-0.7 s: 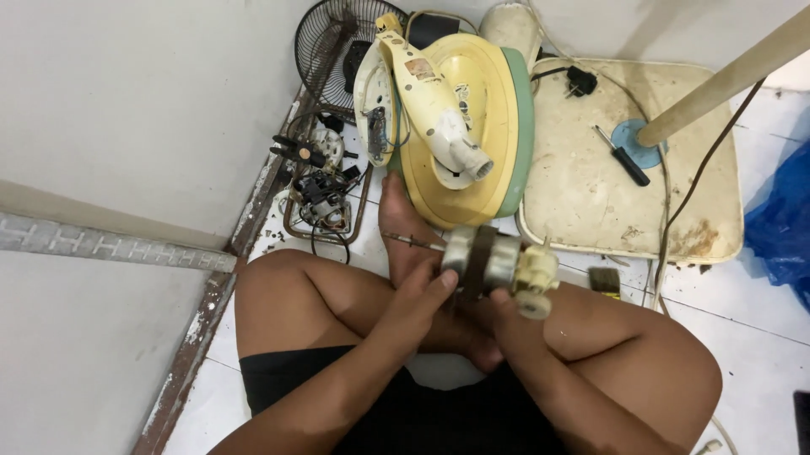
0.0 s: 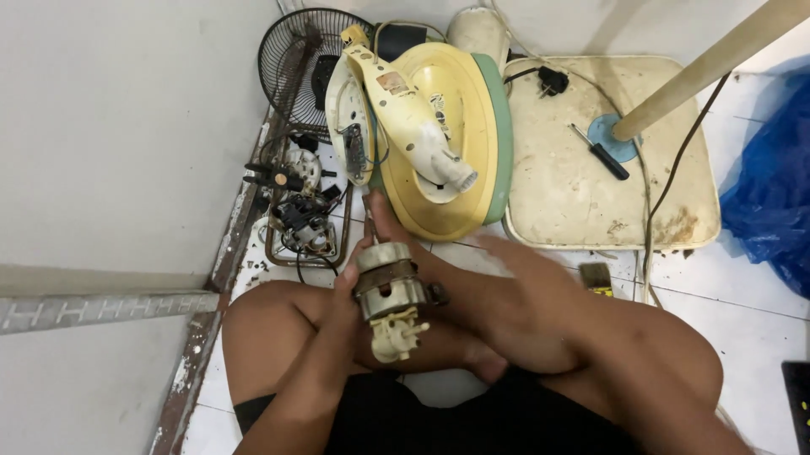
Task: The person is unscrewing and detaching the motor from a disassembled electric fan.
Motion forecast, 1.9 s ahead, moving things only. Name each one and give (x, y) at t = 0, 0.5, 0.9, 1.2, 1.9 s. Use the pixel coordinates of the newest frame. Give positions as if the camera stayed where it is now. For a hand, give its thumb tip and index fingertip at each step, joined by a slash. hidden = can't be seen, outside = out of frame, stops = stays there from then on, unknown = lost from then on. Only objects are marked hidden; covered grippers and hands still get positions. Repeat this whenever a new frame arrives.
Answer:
black-handled screwdriver: (601, 153) (595, 138) (576, 153) (500, 199) (409, 234)
left hand: (353, 266)/(385, 239) (392, 280)/(405, 234) (394, 283)/(403, 237) (404, 289)/(403, 239) (401, 287)/(405, 243)
right hand: (455, 276)/(433, 207) (606, 160)/(609, 155) (569, 180)/(591, 149) (504, 208)/(505, 195) (444, 247)/(434, 221)

